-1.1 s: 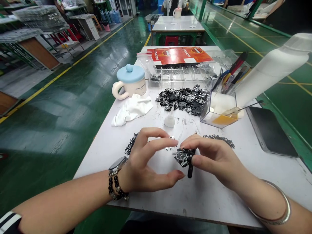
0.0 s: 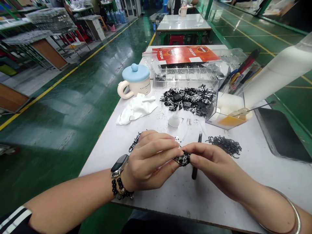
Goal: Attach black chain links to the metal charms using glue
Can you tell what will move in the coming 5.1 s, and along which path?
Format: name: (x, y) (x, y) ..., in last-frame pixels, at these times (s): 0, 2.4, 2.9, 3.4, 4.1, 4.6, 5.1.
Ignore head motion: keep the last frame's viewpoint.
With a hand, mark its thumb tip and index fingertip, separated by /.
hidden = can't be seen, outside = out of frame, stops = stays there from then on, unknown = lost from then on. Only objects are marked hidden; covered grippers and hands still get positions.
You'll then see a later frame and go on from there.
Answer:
black and silver metal charm: (182, 159) (183, 150) (184, 150) (188, 166) (190, 167) (193, 185) (196, 205)
left hand: (178, 158)/(184, 154) (183, 153)/(185, 146) (182, 152)/(186, 147) (189, 171)/(190, 164) (185, 180)/(183, 159) (179, 233)/(191, 197) (181, 231)/(190, 192)

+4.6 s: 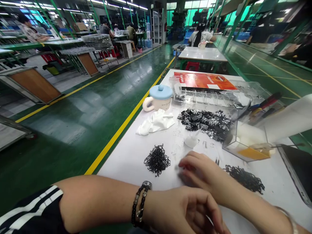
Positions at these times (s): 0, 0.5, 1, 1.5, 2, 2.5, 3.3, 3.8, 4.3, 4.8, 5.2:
black and silver metal charm: (221, 213) outside (219, 211) (218, 206) (219, 209) (220, 213) (223, 224) (223, 223) outside outside (221, 232)
black chain link: hidden hidden (238, 201) (228, 201) (223, 201) (225, 205) hidden hidden hidden hidden hidden
left hand: outside/(215, 229) outside/(214, 223) (220, 229)/(213, 196) (217, 215)/(217, 194) (218, 222)/(218, 199) (218, 227)/(219, 202) outside/(224, 214) outside/(223, 213) outside/(222, 226) outside/(222, 226) outside/(220, 223)
right hand: (186, 168)/(182, 169) (175, 158)/(171, 161) (242, 199)/(249, 203) (234, 200)/(234, 205) (235, 208)/(231, 207) (234, 209)/(234, 213) (232, 224)/(225, 213) (228, 224)/(223, 214) outside/(218, 231) outside/(229, 232) outside/(224, 226)

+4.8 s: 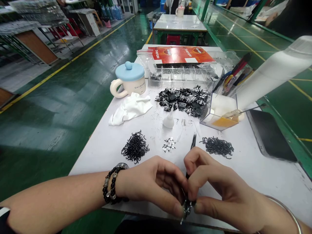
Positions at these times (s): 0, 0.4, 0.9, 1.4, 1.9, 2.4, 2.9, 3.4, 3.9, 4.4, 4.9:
black and silver metal charm: (188, 207) (188, 204) (187, 201) (185, 199) (186, 197) (183, 182) (184, 182) (185, 180) (181, 170) (180, 167) (179, 165)
left hand: (182, 232)/(189, 198) (181, 223)/(188, 196) (183, 213)/(186, 192) (183, 210)/(190, 191) (181, 206)/(186, 187) (178, 187)/(191, 171) (180, 187)/(192, 172) (182, 187)/(191, 172) (179, 174)/(186, 161) (178, 173)/(183, 159) (181, 172)/(181, 158)
right hand: (193, 211)/(194, 203) (190, 205)/(190, 198) (192, 202)/(190, 195) (190, 203)/(182, 190) (190, 198)/(187, 192) (225, 157)/(225, 159) (235, 157)/(229, 160) (249, 157)/(245, 160) (214, 160)/(214, 158) (200, 169)/(205, 167) (187, 172)/(195, 170)

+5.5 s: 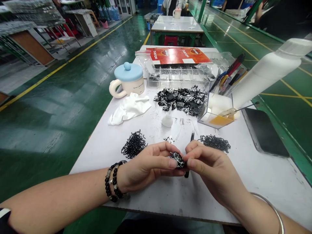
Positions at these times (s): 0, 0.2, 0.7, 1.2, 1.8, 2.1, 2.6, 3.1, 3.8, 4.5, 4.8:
black and silver metal charm: (178, 161) (178, 159) (178, 158) (178, 159) (177, 160) (179, 163) (178, 164) (177, 161) (177, 162) (180, 162) (183, 169)
left hand: (178, 164)/(178, 153) (180, 165)/(179, 153) (180, 163)/(179, 152) (180, 164)/(179, 154) (180, 165)/(180, 154) (179, 170)/(179, 155) (181, 171)/(180, 156) (181, 168)/(178, 155) (181, 169)/(178, 155) (180, 170)/(179, 153) (182, 178)/(179, 151)
right hand: (187, 163)/(188, 164) (186, 162)/(187, 164) (185, 162)/(186, 161) (185, 162)/(186, 161) (184, 167)/(185, 163) (185, 171)/(187, 162) (187, 169)/(188, 166) (186, 169)/(187, 167) (186, 168)/(185, 167) (190, 169)/(193, 163) (192, 182)/(184, 156)

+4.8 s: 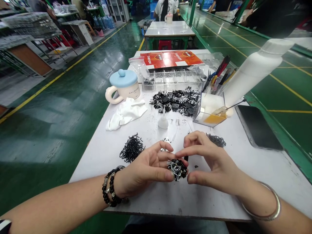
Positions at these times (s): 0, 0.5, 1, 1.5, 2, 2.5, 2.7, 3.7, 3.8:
black and silver metal charm: (177, 169) (182, 172) (179, 175) (175, 174) (174, 169) (175, 166) stops
left hand: (175, 177)/(174, 151) (173, 189)/(177, 153) (172, 178)/(182, 176) (168, 175)/(182, 173) (170, 173)/(174, 173) (176, 173)/(175, 167) (174, 173)/(174, 166) (172, 167)/(172, 164) (172, 168)/(172, 164)
right hand: (186, 181)/(178, 156) (186, 182)/(182, 166) (182, 182)/(178, 168) (178, 173)/(176, 169) (178, 175)/(177, 175) (178, 167)/(180, 176) (176, 166)/(178, 176) (165, 132)/(170, 116) (162, 129)/(166, 117)

